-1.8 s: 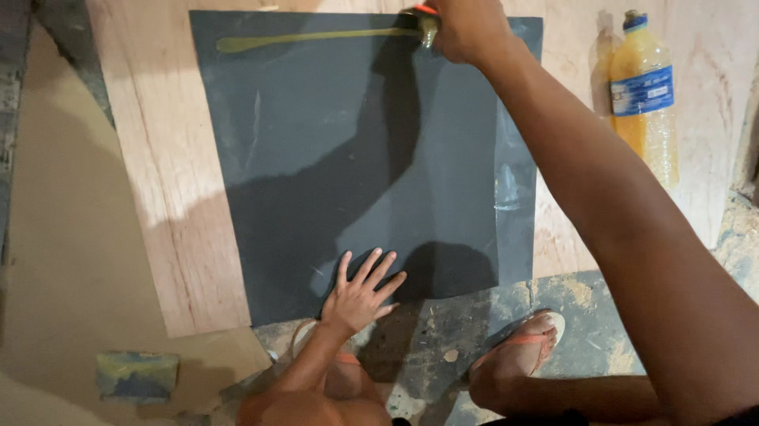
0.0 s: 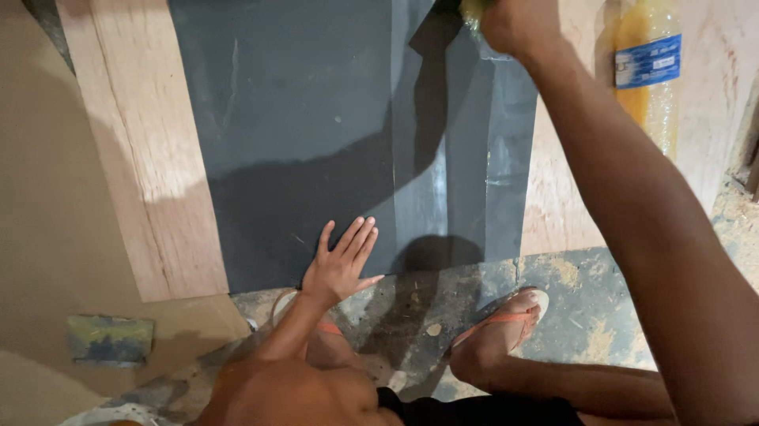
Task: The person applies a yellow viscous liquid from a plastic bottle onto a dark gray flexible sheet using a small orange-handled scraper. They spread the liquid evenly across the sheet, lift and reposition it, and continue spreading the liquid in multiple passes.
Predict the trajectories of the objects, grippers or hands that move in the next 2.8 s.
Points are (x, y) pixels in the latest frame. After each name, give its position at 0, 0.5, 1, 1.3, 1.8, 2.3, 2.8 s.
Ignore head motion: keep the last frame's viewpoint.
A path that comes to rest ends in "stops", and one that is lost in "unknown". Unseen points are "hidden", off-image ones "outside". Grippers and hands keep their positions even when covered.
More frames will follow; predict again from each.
small orange-handled scraper: hidden (451, 212) (497, 189) (479, 67) (494, 41) (511, 14) (502, 96)

